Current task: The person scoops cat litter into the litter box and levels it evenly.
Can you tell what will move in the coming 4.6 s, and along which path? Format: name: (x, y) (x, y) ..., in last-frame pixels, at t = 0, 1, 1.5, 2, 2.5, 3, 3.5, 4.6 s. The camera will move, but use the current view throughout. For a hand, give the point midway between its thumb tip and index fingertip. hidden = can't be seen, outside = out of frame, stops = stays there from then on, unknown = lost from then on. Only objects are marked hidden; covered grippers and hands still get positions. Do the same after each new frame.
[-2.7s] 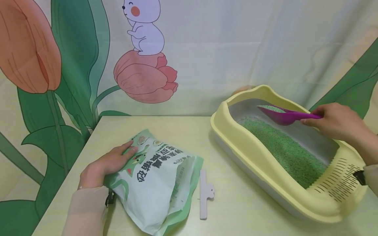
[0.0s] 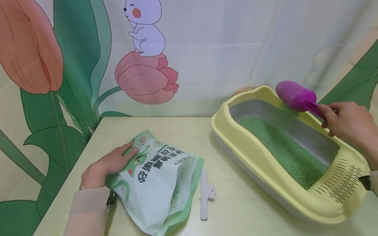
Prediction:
purple plastic scoop: (301, 99) (296, 121) (254, 163) (207, 200) (195, 197) (187, 182) (181, 175) hidden
right hand: (299, 113) (301, 130) (266, 166) (222, 193) (208, 190) (196, 179) (179, 173) (171, 170)

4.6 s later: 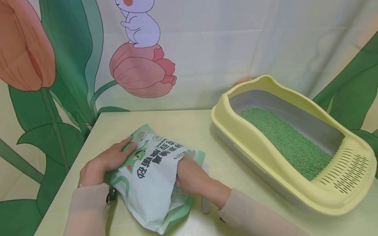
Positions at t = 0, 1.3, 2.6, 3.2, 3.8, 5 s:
purple plastic scoop: hidden (180, 179) (186, 172) (195, 169) (199, 172) (230, 185)
right hand: (171, 165) (169, 178) (190, 170) (203, 169) (209, 173) (244, 188)

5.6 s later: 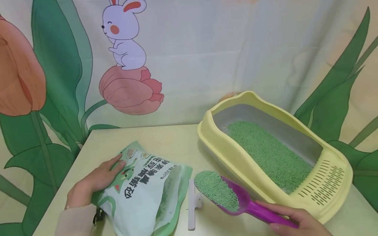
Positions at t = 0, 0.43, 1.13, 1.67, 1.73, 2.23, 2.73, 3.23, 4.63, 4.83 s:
purple plastic scoop: (234, 199) (259, 176) (273, 134) (261, 123) (259, 122) (255, 115) (250, 114) (247, 114) (254, 111) (259, 106)
right hand: (252, 202) (277, 185) (276, 139) (257, 125) (256, 124) (250, 120) (246, 120) (245, 122) (257, 129) (263, 129)

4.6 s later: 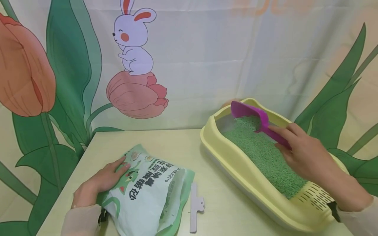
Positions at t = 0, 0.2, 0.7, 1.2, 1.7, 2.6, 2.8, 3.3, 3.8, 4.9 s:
purple plastic scoop: (256, 117) (261, 112) (267, 109) (266, 115) (264, 123) (274, 139) (274, 143) stops
left hand: (131, 156) (131, 156) (131, 156) (131, 156) (131, 156) (130, 156) (128, 156) (154, 154) (205, 162) (221, 161)
right hand: (259, 135) (264, 134) (271, 134) (270, 137) (268, 145) (279, 156) (279, 159) (282, 160) (281, 159) (277, 151)

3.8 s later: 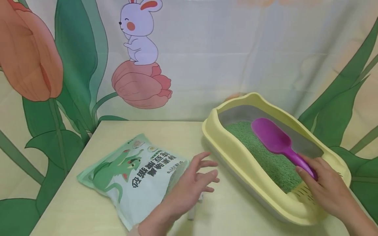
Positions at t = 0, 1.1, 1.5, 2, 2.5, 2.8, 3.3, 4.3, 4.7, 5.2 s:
purple plastic scoop: (277, 140) (278, 139) (276, 135) (274, 139) (264, 139) (251, 145) (246, 147) (249, 132) (256, 131) (268, 134)
left hand: (206, 155) (222, 155) stops
right hand: (282, 156) (278, 148) (274, 140) (269, 147) (263, 143) (252, 146) (241, 147) (248, 137) (254, 138) (268, 144)

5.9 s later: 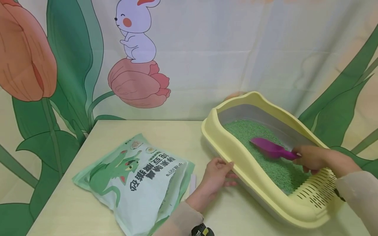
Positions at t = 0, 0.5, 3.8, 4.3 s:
purple plastic scoop: (270, 149) (264, 161) (287, 157) hidden
right hand: (275, 156) (270, 163) (289, 164) unknown

